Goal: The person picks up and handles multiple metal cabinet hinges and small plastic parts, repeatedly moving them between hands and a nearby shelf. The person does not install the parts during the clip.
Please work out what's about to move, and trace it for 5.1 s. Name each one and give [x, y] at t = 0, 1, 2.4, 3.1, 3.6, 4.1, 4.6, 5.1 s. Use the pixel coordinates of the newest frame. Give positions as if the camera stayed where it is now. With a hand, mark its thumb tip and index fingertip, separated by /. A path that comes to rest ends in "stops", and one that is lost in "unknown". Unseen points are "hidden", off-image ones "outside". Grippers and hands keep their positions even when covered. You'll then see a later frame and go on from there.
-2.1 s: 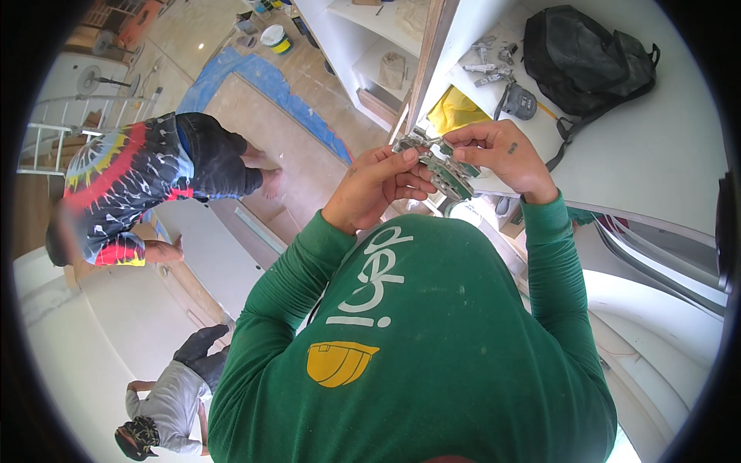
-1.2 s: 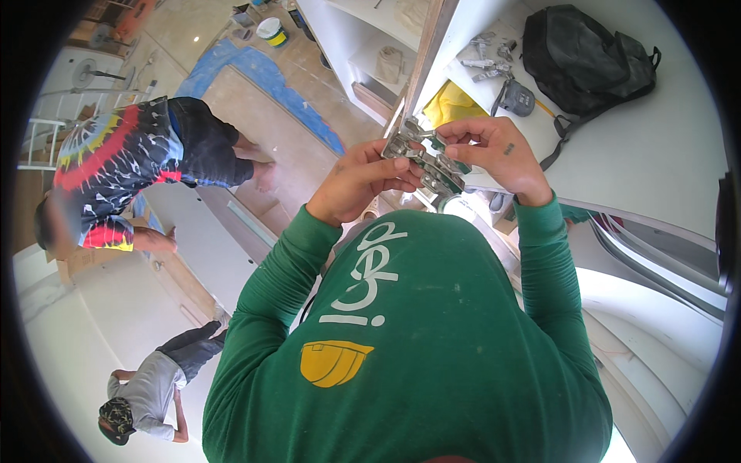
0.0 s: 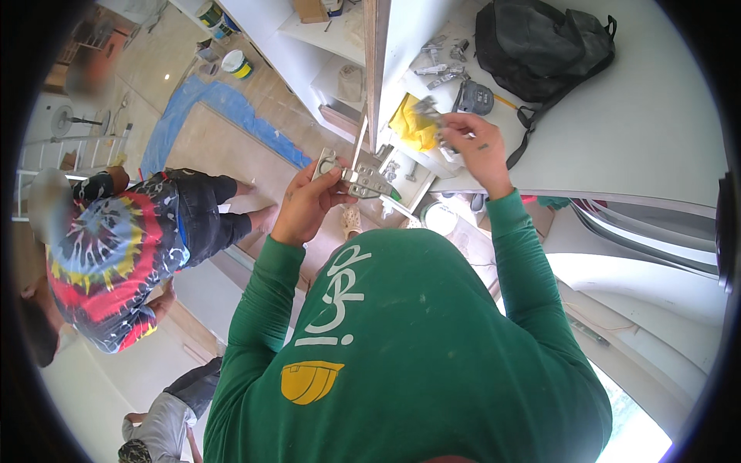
metal cabinet hinge: [353, 178] [328, 211] [324, 227] [361, 248] [357, 245] [360, 248] [399, 144] [434, 70]
metal cabinet hinge: [433, 119] [496, 136] [494, 149] stops
metal cabinet hinge: hidden hidden [383, 173] [383, 173] [391, 174] [384, 179] [438, 188] [480, 194]
left hand: [333, 168]/[345, 162] [319, 205]/[325, 201] [316, 222]/[328, 223] [361, 247]/[365, 248] [357, 246]/[360, 247] [363, 250]/[364, 247] [404, 163]/[395, 147] [464, 91]/[461, 77]
right hand: [446, 133]/[446, 119] [494, 138]/[503, 135] [339, 243]/[344, 250] [396, 199]/[400, 192] [393, 180]/[397, 179] [400, 189]/[394, 180] [444, 200]/[433, 177] [480, 208]/[472, 179]

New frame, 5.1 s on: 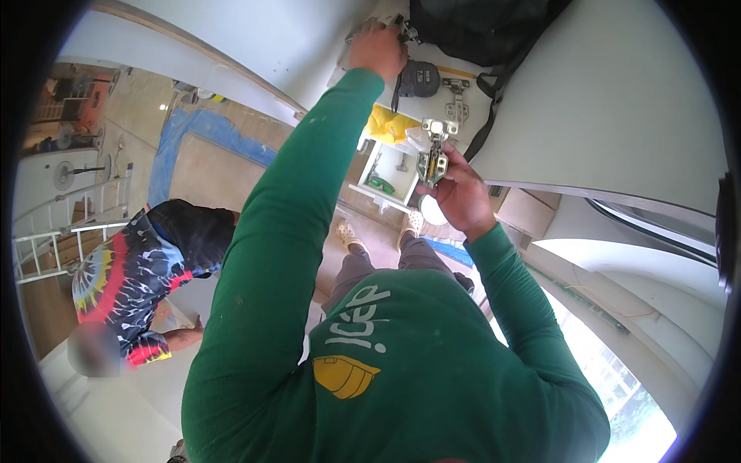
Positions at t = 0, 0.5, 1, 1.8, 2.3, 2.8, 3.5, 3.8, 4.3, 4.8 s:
metal cabinet hinge: [456, 102] [456, 102] [456, 102] [456, 102] [470, 97] [363, 163] [353, 169] [332, 186] [322, 176] [343, 155]
metal cabinet hinge: [434, 152] [436, 129] [428, 143] [378, 159] [342, 165] [324, 163] [316, 185] [305, 183] [307, 181] [302, 165]
metal cabinet hinge: hidden hidden [393, 24] [359, 149] [320, 175] [299, 183] [295, 204] [288, 206] [281, 197] [256, 180]
left hand: [402, 46]/[395, 33] [402, 38]/[395, 33] [393, 33]/[381, 23] [374, 145]/[377, 147] [322, 150]/[328, 156] [306, 158]/[316, 162] [300, 172]/[314, 178] [291, 174]/[309, 175] [280, 160]/[304, 155] [260, 153]/[273, 158]
right hand: [445, 171]/[430, 139] [448, 143]/[432, 119] [439, 159]/[424, 133] [392, 159]/[398, 139] [467, 93]/[462, 97] [388, 159]/[354, 153] [379, 165]/[341, 162] [357, 175]/[320, 170] [347, 179]/[309, 162] [363, 158]/[335, 142]

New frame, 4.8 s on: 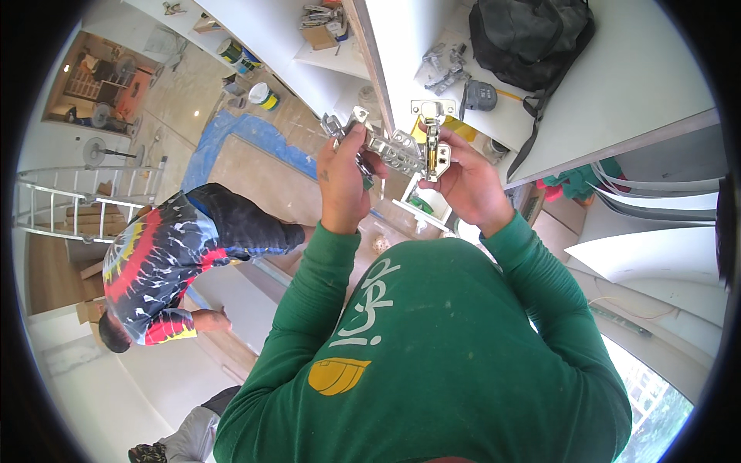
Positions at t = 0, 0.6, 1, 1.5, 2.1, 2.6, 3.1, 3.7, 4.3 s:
metal cabinet hinge: [433, 139] [418, 177] [439, 187] [425, 237] [398, 237] [399, 237] [409, 232] [402, 145] [474, 68]
metal cabinet hinge: [389, 146] [409, 171] [429, 191] [419, 236] [394, 237] [394, 236] [402, 233] [398, 152] [471, 75]
metal cabinet hinge: [348, 150] [385, 159] [420, 160] [404, 231] [363, 244] [364, 245] [355, 224] [322, 201] [322, 200]
left hand: [358, 126]/[366, 133] [401, 160]/[399, 169] [430, 170]/[424, 178] [407, 233]/[411, 241] [370, 228]/[380, 240] [366, 225]/[378, 239] [354, 221]/[364, 222] [325, 200]/[332, 199] [324, 202]/[329, 199]
right hand: [449, 144]/[422, 130] [413, 180]/[413, 175] [438, 179]/[428, 179] [424, 238]/[419, 240] [391, 241]/[390, 236] [392, 240]/[389, 236] [398, 232]/[400, 229] [391, 143]/[398, 142] [463, 70]/[479, 71]

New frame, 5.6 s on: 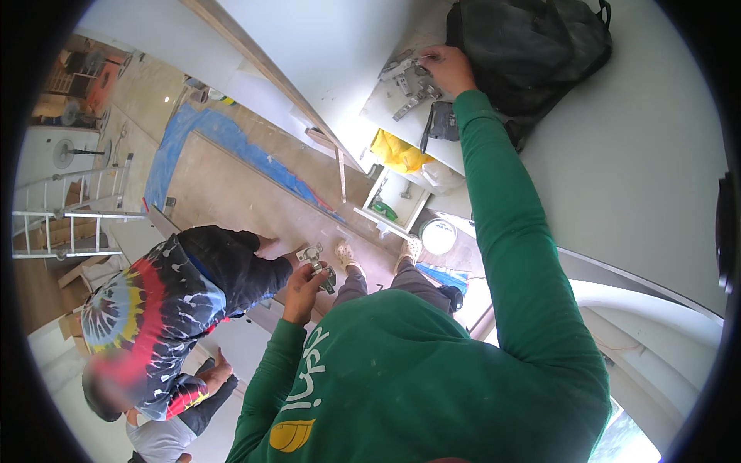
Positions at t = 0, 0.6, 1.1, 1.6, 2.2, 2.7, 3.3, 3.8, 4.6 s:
metal cabinet hinge: [317, 267] [327, 259] [331, 255] [350, 226] [414, 115] stops
metal cabinet hinge: [415, 100] [418, 109] [447, 89] [456, 109] [429, 249] [403, 245] [362, 275] [366, 273] [301, 246]
metal cabinet hinge: [408, 190] [408, 190] [408, 190] [408, 190] [408, 190] [408, 190] [408, 190] [415, 189] [339, 244]
left hand: [325, 272]/[326, 265] [335, 265]/[336, 257] [336, 260]/[338, 251] [355, 233]/[358, 224] [422, 116]/[409, 109] [384, 225]/[386, 226] [367, 272]/[369, 282] [373, 268]/[373, 277] [311, 234]/[316, 239]
right hand: [421, 62]/[422, 51] [413, 96]/[425, 97] [436, 97]/[451, 97] [464, 109]/[455, 109] [434, 251]/[423, 245] [404, 252]/[403, 249] [405, 225]/[410, 218] [412, 190]/[420, 191] [358, 256]/[342, 220]

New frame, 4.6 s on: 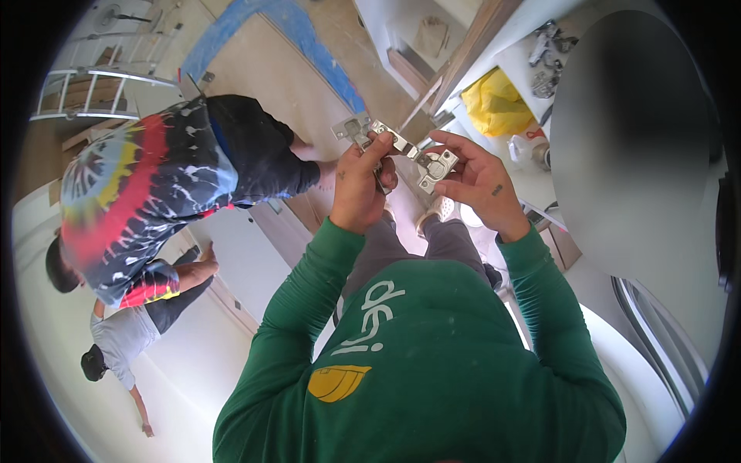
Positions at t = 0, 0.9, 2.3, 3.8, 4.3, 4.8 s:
metal cabinet hinge: [364, 144] [409, 103] [466, 74] outside [468, 50] [490, 58]
metal cabinet hinge: [421, 160] [510, 154] [516, 80] hidden [505, 85] [532, 103]
left hand: [386, 133]/[387, 143] [461, 150]/[453, 128] [487, 80]/[465, 53] outside [476, 71]/[474, 79] [496, 76]/[487, 87]
right hand: [436, 186]/[432, 134] [491, 173]/[510, 147] [479, 77]/[540, 53] unknown

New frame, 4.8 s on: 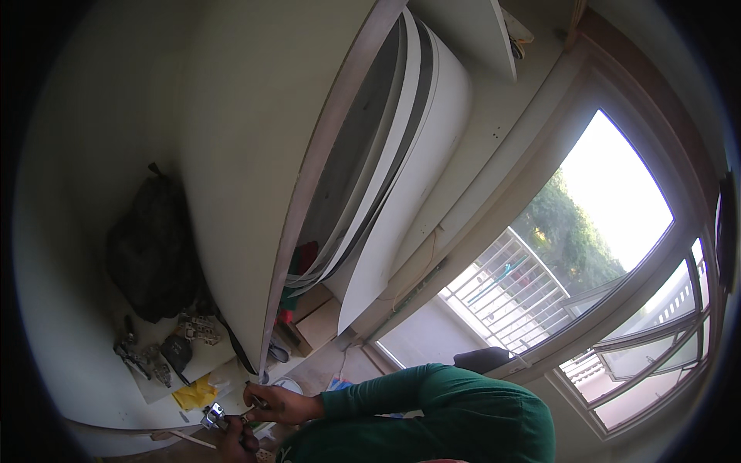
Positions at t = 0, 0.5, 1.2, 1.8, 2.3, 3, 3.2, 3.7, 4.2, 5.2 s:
metal cabinet hinge: [156, 366] [156, 366] [156, 366] [156, 366] [156, 366] [156, 366] [156, 366] [152, 359] [150, 373] [165, 425]
metal cabinet hinge: [217, 418] [204, 439] [205, 429] [193, 422] [187, 411] [145, 361] [143, 355] hidden hidden hidden
metal cabinet hinge: [250, 410] [241, 432] [233, 414] [236, 403] [239, 394] [216, 335] [210, 334] [211, 332] [211, 345] [201, 399]
left hand: [230, 418]/[237, 422] [214, 428]/[221, 428] [216, 424]/[222, 427] [185, 418]/[191, 413] [183, 418]/[181, 401] [153, 373]/[140, 367] [151, 365]/[141, 358] [149, 355]/[138, 346] [160, 363]/[144, 351] [190, 418]/[190, 409]
right hand: [250, 418]/[252, 406] [249, 435]/[236, 423] [244, 428]/[241, 418] [237, 408]/[232, 404] [240, 396]/[233, 395] [207, 345]/[210, 339] [208, 341]/[211, 329] [211, 341]/[216, 330] [201, 336]/[204, 340] [197, 415]/[197, 405]

